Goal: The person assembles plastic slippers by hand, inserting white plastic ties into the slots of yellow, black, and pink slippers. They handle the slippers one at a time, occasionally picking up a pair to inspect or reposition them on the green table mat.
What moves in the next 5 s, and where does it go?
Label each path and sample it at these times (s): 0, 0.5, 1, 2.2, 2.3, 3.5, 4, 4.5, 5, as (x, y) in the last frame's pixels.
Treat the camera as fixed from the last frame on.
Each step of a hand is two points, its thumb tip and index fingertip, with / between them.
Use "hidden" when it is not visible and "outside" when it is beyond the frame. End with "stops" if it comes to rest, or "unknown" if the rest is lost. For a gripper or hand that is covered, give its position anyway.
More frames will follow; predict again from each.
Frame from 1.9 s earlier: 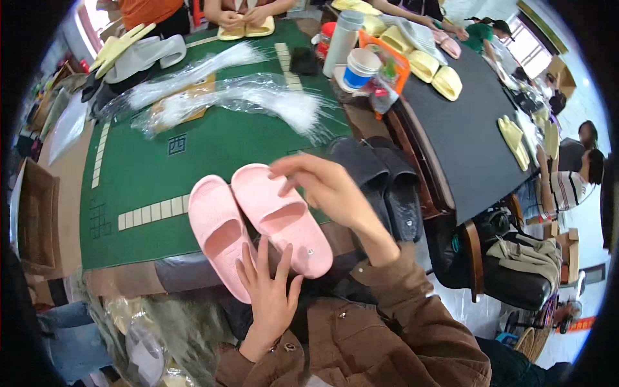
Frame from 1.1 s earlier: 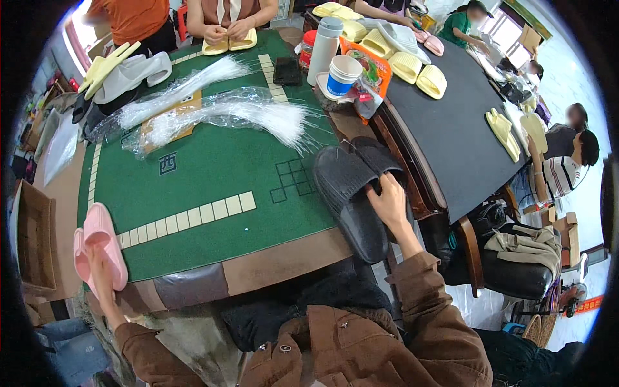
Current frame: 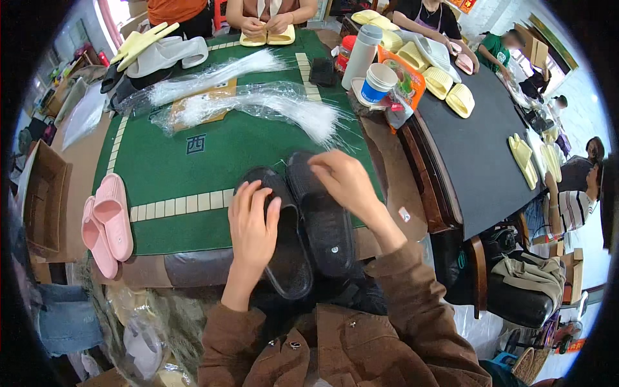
pair of black slippers: (298, 224) (298, 233) (304, 224) (303, 225) (302, 225) (268, 208) (111, 220) stops
pair of yellow slippers: (449, 91) (449, 91) (449, 91) (449, 91) (449, 91) (449, 91) (446, 89) (455, 132) (451, 152)
thin white plastic tie: hidden hidden hidden hidden hidden (462, 177) (450, 199) (439, 217) (479, 209)
left hand: (277, 203)/(266, 190) (267, 162)/(263, 159) (258, 158)/(258, 161) (252, 164)/(252, 166) (252, 164)/(253, 166) (265, 229)/(263, 208) (107, 228)/(103, 216) stops
right hand: (315, 167)/(314, 163) (275, 154)/(276, 154) (274, 154)/(277, 150) (265, 156)/(262, 149) (264, 160)/(262, 157) (471, 156)/(466, 144) (451, 114)/(452, 106) (449, 178)/(452, 172) (480, 160)/(478, 144)

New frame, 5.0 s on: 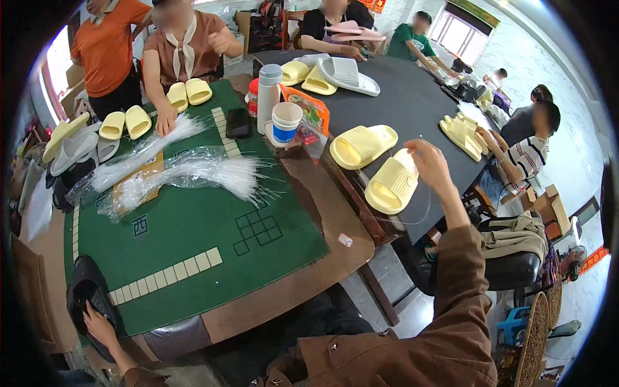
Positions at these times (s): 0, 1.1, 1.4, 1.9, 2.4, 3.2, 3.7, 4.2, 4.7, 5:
pair of yellow slippers: (379, 164) (253, 258) (201, 264) (217, 274) (219, 273) (228, 289) (226, 297) (227, 294) (237, 283) (232, 287)
left hand: (94, 310)/(85, 299) (136, 310)/(128, 299) (234, 293)/(179, 269) (191, 280)/(175, 251) (187, 282)/(179, 254) (194, 248)/(194, 235) (197, 243)/(197, 240) (204, 236)/(204, 234) (207, 232)/(203, 232) (215, 230)/(210, 230)
right hand: (413, 161)/(406, 146) (267, 239)/(262, 222) (213, 239)/(207, 228) (237, 258)/(240, 247) (252, 246)/(249, 216) (211, 237)/(214, 236) (210, 232)/(209, 231) (216, 225)/(212, 223) (228, 212)/(228, 212) (216, 219)/(217, 218)

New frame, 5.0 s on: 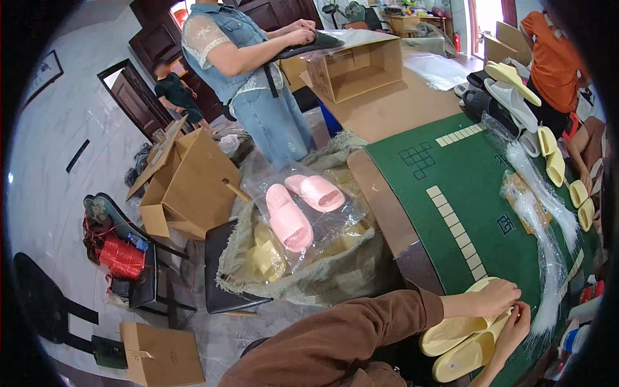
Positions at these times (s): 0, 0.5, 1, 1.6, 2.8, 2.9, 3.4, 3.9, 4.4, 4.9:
pair of yellow slippers: (466, 334) (465, 337) (501, 355) (517, 377) (502, 290) (490, 272) (407, 156) (516, 229) stops
pair of yellow slippers: hidden hidden hidden hidden hidden hidden (490, 325) (493, 317) (489, 308) (484, 310)
left hand: (508, 304)/(508, 300) (505, 298)/(508, 296) (507, 289)/(510, 287) (485, 328)/(503, 311) (455, 269)/(482, 266) (452, 253)/(477, 249) (393, 158)/(404, 135) (451, 312)/(468, 308) (456, 348)/(475, 341) (386, 373)/(390, 372)

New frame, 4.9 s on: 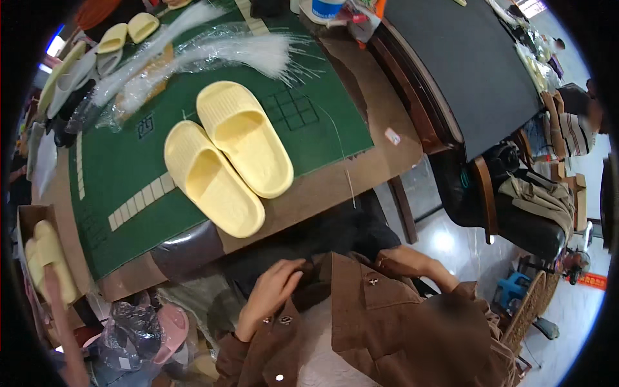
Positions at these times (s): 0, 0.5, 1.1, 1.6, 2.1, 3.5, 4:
left hand: (300, 273)/(301, 263) (333, 259)/(339, 250) (349, 262)/(358, 251) (343, 278)/(351, 278) (367, 256)/(366, 246) (355, 247)/(352, 245) (359, 241)/(353, 238)
right hand: (382, 265)/(377, 263) (346, 236)/(339, 235) (364, 265)/(364, 260) (378, 278)/(374, 275) (380, 273)/(382, 269) (376, 263)/(379, 259) (367, 247)/(375, 246)

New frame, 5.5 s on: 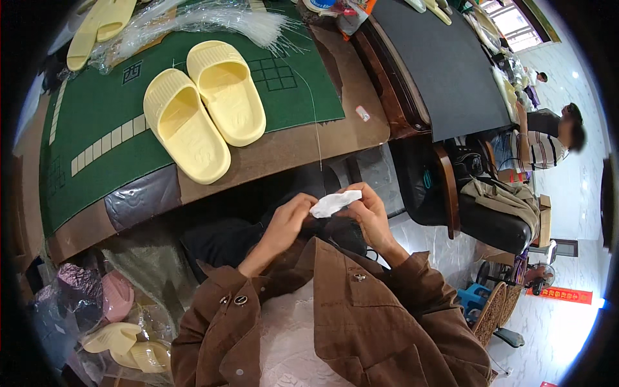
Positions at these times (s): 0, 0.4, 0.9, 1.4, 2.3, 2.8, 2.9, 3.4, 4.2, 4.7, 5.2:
white tissue: (335, 203) (317, 208) (312, 205) (308, 207) (281, 189) (292, 191) (293, 194) (331, 191) (309, 213) (312, 198) (321, 194)
left hand: (314, 209)/(314, 205) (313, 220)/(312, 203) (313, 224)/(306, 188) (294, 200)/(294, 207) (271, 192)/(270, 187) (292, 210)/(285, 197) (285, 206)/(281, 195) (282, 221)/(265, 186) (307, 227)/(301, 202) (288, 194)/(289, 172) (303, 196)/(300, 193)
right hand: (349, 199)/(343, 192) (331, 206)/(333, 194) (333, 200)/(337, 193) (330, 200)/(334, 194) (307, 209)/(296, 201) (296, 227)/(300, 210) (296, 230)/(305, 215) (355, 191)/(368, 189) (317, 230)/(323, 184) (343, 205)/(339, 186) (351, 191)/(340, 192)

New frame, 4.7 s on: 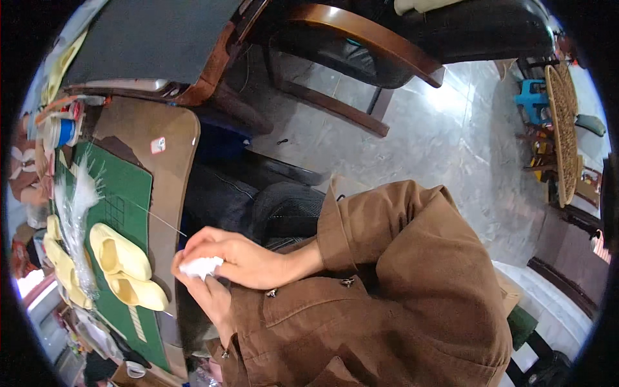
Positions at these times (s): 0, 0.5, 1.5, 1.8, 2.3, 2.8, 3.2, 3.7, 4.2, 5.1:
white tissue: (200, 267) (202, 255) (223, 275) (211, 294) (193, 336) (181, 369) outside (173, 378) (179, 373) (185, 365)
left hand: (198, 266)/(182, 253) (206, 257)/(207, 251) (224, 276)/(211, 267) (229, 297)/(205, 281) outside outside outside/(185, 382) (184, 376)/(189, 373) (189, 371)/(196, 366) (195, 360)/(201, 355)
right hand: (204, 269)/(185, 263) (199, 247)/(195, 259) (234, 268)/(230, 261) (223, 279)/(219, 269) outside outside outside outside outside outside

